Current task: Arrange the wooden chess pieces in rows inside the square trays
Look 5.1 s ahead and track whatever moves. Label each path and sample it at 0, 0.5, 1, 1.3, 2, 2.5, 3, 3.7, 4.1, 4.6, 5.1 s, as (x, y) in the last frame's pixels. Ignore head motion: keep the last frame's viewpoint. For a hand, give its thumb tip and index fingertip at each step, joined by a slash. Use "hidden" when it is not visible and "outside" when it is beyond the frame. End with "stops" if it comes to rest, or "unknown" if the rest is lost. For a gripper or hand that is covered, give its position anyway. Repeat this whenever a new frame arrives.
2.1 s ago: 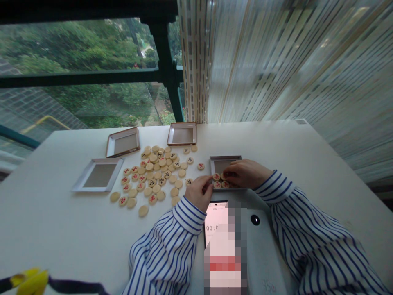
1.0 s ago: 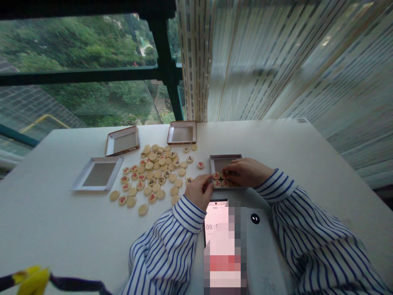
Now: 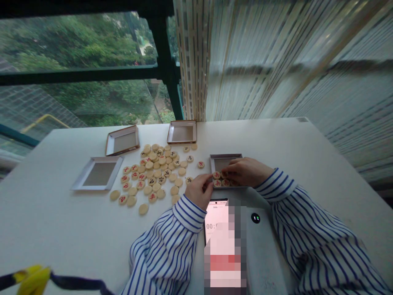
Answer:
left hand: (211, 184)/(214, 175) (211, 184)/(214, 175) (210, 183)/(213, 174) (209, 179)/(209, 175) (201, 183)/(200, 179) (192, 198)/(194, 190) (163, 199)/(164, 192) (119, 189)/(121, 181) (111, 176)/(113, 170) (134, 183)/(135, 176) (141, 185)/(141, 177)
right hand: (227, 176)/(222, 175) (228, 175)/(222, 175) (232, 170)/(225, 167) (234, 164)/(228, 163) (237, 171)/(230, 167) (236, 173)/(230, 172) (227, 171)/(224, 171) (185, 173)/(185, 172) (170, 176)/(174, 176) (160, 175)/(166, 176) (154, 183)/(157, 182)

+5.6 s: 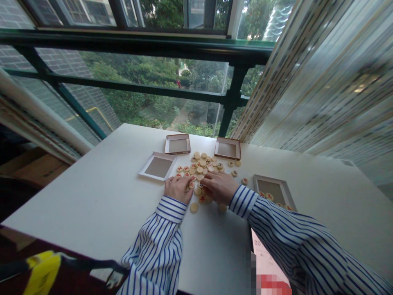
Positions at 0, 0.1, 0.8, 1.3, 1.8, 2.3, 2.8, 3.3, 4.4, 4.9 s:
round wooden chess piece with red character: (191, 185) (191, 185) (191, 183) (192, 180) (199, 184) (216, 189) (231, 194) (244, 194) (270, 193) (274, 195)
left hand: (192, 187)/(192, 180) (192, 187)/(192, 180) (191, 185)/(191, 175) (191, 184)/(190, 172) (199, 186)/(198, 175) (214, 192)/(216, 181) (229, 196)/(230, 183) (241, 196)/(244, 185) (269, 195)/(272, 184) (272, 198)/(274, 189)
right hand: (205, 188)/(204, 186) (205, 188)/(204, 186) (208, 187)/(206, 185) (215, 188)/(213, 186) (224, 187)/(220, 183) (238, 192)/(233, 187) (253, 196)/(246, 189) (267, 197)/(259, 190) (282, 195)/(275, 190) (281, 197)/(273, 194)

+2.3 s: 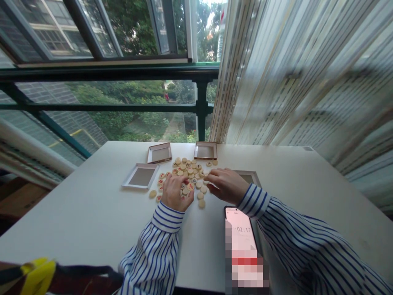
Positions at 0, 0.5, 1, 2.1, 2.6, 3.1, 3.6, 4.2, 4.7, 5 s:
round wooden chess piece with red character: (190, 186) (204, 188) (215, 187) (238, 182) (243, 183) (242, 185) (241, 184) (241, 183) (243, 176) (246, 178)
left hand: (190, 189)/(189, 179) (202, 190)/(201, 179) (213, 189)/(213, 179) (237, 185)/(238, 174) (241, 187)/(241, 179) (242, 189)/(237, 179) (239, 185)/(238, 183) (238, 183)/(238, 182) (234, 182)/(233, 181) (231, 185)/(230, 181)
right hand: (209, 185)/(205, 182) (221, 187)/(216, 182) (233, 185)/(227, 181) (247, 182)/(242, 180) (247, 184)/(242, 183) (245, 185)/(240, 184) (245, 189)/(239, 183) (245, 190)/(239, 182) (247, 182)/(242, 178) (249, 182)/(245, 180)

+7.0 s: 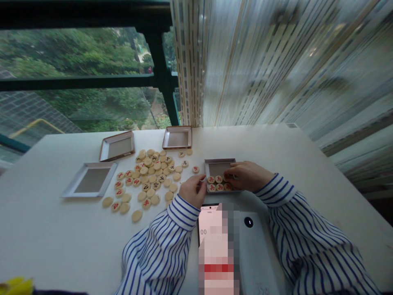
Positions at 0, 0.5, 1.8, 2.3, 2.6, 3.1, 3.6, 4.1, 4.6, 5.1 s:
left hand: (206, 182)/(207, 176) (205, 182)/(207, 176) (205, 182)/(207, 176) (204, 182)/(206, 176) (199, 201)/(202, 193) (190, 219)/(194, 213) (187, 220)/(191, 213) (150, 227)/(156, 220) (134, 219)/(135, 211) (146, 208)/(145, 199)
right hand: (229, 179)/(226, 179) (230, 180)/(227, 180) (229, 178)/(228, 177) (237, 169)/(232, 167) (246, 181)/(240, 176) (246, 186)/(242, 181) (244, 189)/(239, 183) (226, 190)/(221, 185) (187, 194)/(182, 194) (166, 199)/(166, 198)

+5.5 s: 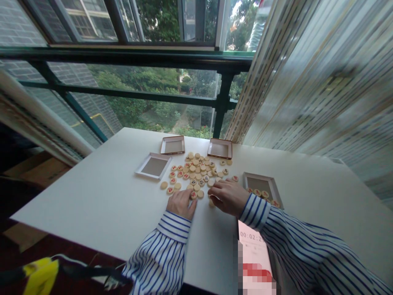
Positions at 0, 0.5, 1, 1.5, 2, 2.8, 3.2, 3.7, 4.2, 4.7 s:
round wooden chess piece with red character: (193, 195) (193, 194) (197, 194) (208, 195) (220, 196) (233, 196) (241, 197) (245, 194) (253, 191) (261, 184)
left hand: (194, 198)/(192, 190) (193, 196)/(193, 189) (197, 197)/(196, 188) (209, 198)/(207, 188) (220, 199)/(220, 189) (233, 199)/(233, 189) (242, 201)/(240, 191) (246, 198)/(246, 188) (254, 194)/(254, 183) (264, 188)/(263, 180)
right hand: (213, 196)/(211, 196) (213, 197)/(211, 198) (217, 198)/(214, 197) (230, 196)/(226, 195) (244, 195)/(239, 193) (257, 194)/(252, 192) (262, 194)/(256, 191) (270, 192)/(264, 190) (276, 191)/(269, 189) (283, 191)/(276, 188)

